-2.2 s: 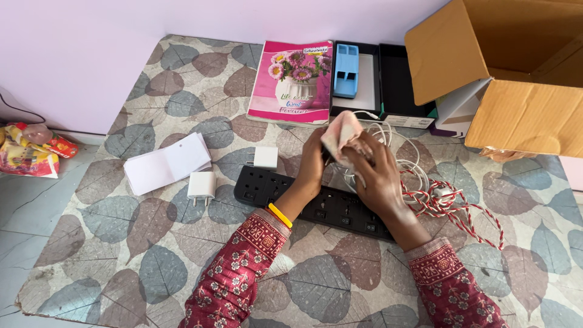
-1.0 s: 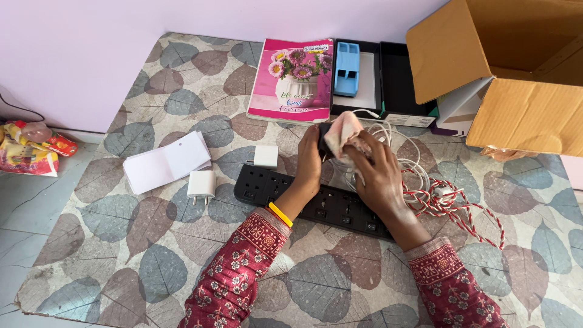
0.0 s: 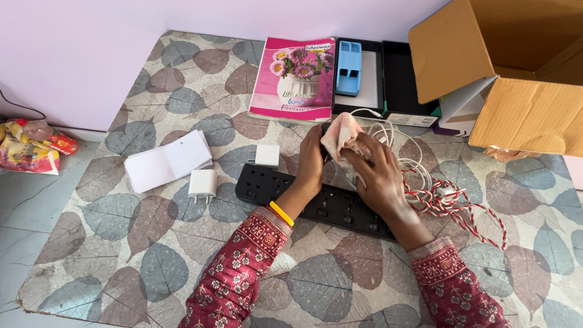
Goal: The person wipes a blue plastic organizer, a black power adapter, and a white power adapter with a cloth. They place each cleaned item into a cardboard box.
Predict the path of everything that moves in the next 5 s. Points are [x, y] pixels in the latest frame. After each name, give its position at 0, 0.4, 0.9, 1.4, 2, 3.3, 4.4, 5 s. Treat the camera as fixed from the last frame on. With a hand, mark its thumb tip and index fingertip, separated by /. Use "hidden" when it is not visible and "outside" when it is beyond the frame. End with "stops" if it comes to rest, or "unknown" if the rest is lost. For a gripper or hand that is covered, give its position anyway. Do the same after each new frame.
pale pink cloth: [342, 136] [345, 132] [346, 131] [351, 131] [366, 128] [366, 119] [354, 131] [355, 131]
black power adapter: [324, 142] [329, 147] [327, 146] [331, 143] [335, 137] [338, 127] [325, 143] [326, 143]
left hand: [317, 130]/[333, 128] [323, 129]/[338, 130] [320, 129]/[333, 129] [328, 127]/[339, 121] [325, 132]/[327, 128] [329, 118]/[335, 119] [331, 132]/[337, 134] [332, 132]/[337, 134]
right hand: [363, 172]/[346, 153] [363, 164]/[349, 148] [363, 166]/[349, 146] [368, 172]/[355, 147] [376, 164]/[369, 136] [363, 146]/[370, 123] [359, 167]/[358, 142] [361, 166]/[360, 141]

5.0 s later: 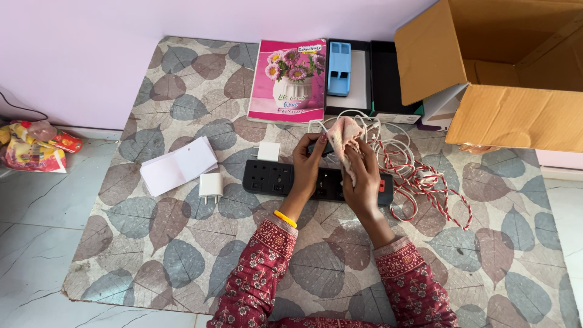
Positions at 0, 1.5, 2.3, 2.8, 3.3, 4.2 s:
pale pink cloth: [343, 137] [344, 137] [323, 145] [321, 147] [323, 147] [331, 143]
black power adapter: [319, 148] [318, 137] [309, 138] [308, 137] hidden hidden
left hand: [323, 138]/[328, 139] [306, 135]/[310, 126] [302, 132]/[317, 127] [299, 134]/[317, 129] [305, 136]/[316, 136] [312, 137]/[323, 137]
right hand: [349, 167]/[348, 146] [349, 167]/[347, 148] [343, 178]/[329, 158] [342, 177]/[328, 162] [343, 178]/[329, 161] [346, 173]/[334, 155]

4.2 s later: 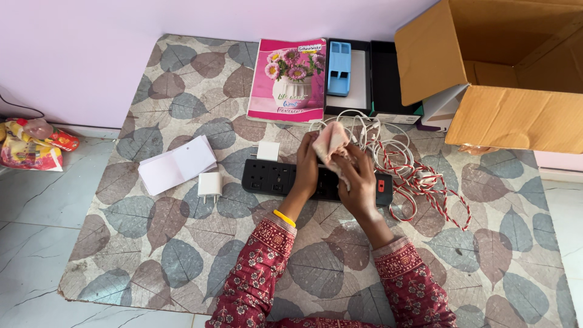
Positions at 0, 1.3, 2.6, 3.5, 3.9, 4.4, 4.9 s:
pale pink cloth: [332, 143] [325, 147] [340, 140] [354, 138] [340, 141] [342, 140] [354, 137]
left hand: [313, 137]/[324, 137] [307, 134]/[320, 133] [337, 154]/[327, 128] [328, 147]/[323, 132] [314, 138]/[328, 140] [319, 138]/[328, 135] [333, 152]/[329, 132]
right hand: [346, 173]/[335, 155] [342, 175]/[330, 160] [353, 172]/[342, 152] [356, 164]/[357, 147] [348, 168]/[341, 154] [348, 165]/[342, 152] [358, 167]/[352, 148]

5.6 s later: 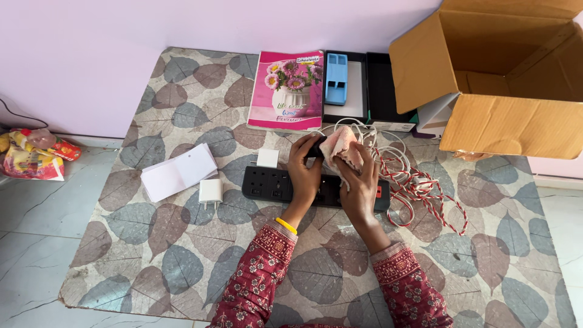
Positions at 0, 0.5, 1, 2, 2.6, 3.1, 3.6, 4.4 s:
pale pink cloth: [340, 147] [350, 144] [349, 142] [353, 141] [333, 149] [329, 152] [311, 169] hidden
black power adapter: [316, 148] [321, 151] [320, 147] [327, 150] [315, 152] [311, 138] [345, 100] [382, 110]
left hand: [320, 155]/[319, 136] [325, 159]/[329, 141] [330, 156]/[323, 136] [333, 159]/[329, 138] [328, 154]/[322, 134] [318, 150]/[311, 132] [344, 111]/[342, 91] [381, 122]/[379, 109]
right hand: [350, 182]/[336, 159] [355, 172]/[343, 156] [357, 177]/[347, 153] [357, 173]/[350, 152] [345, 174]/[330, 165] [345, 180]/[333, 165] [328, 185]/[313, 174] [318, 191]/[321, 173]

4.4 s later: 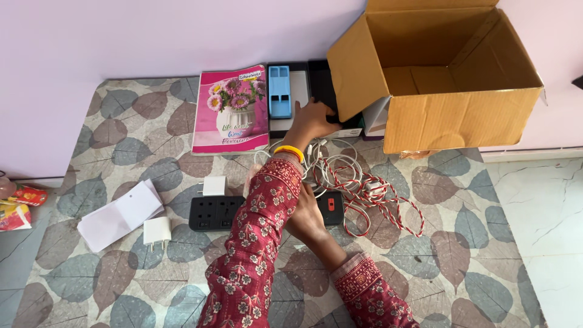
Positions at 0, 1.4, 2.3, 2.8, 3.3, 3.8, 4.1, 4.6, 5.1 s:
pale pink cloth: hidden hidden [270, 175] [281, 167] [289, 162] [281, 166] [277, 169] [270, 174] [278, 167]
white power adapter: [214, 186] [214, 186] [223, 183] [247, 173] [265, 184] [264, 193] [259, 185] stops
left hand: [335, 128]/[333, 114] [326, 123]/[324, 95] [241, 183]/[216, 162] [245, 160]/[257, 154] [263, 169]/[275, 166] [291, 200]/[278, 171] [281, 185]/[264, 166] [277, 182]/[266, 168] [274, 183]/[266, 167]
right hand: [274, 209]/[277, 190] [279, 203]/[274, 192] [296, 200]/[273, 184] [301, 190]/[287, 173] [304, 189]/[294, 173] [300, 197]/[285, 176] [298, 194]/[282, 182] [297, 198]/[276, 190] [300, 197]/[283, 180]

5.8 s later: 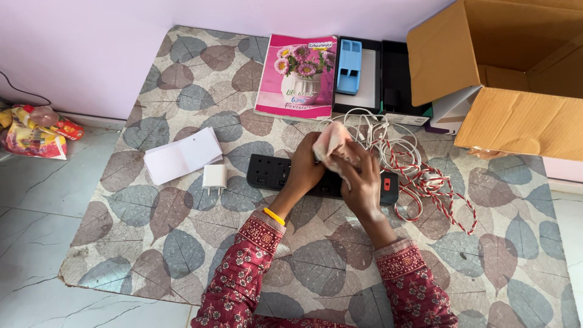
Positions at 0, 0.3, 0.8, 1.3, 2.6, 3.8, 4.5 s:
pale pink cloth: [332, 143] [334, 142] [335, 142] [350, 136] [328, 146] [342, 139] [336, 142]
left hand: [333, 155]/[325, 139] [330, 155]/[324, 138] [330, 156]/[325, 138] [335, 152]/[327, 137] [307, 132]/[320, 130] [314, 138]/[324, 139] [313, 134]/[323, 134]
right hand: [349, 167]/[334, 155] [352, 170]/[337, 153] [351, 167]/[339, 153] [359, 166]/[351, 146] [347, 176]/[331, 162] [352, 170]/[342, 151] [349, 170]/[338, 154]

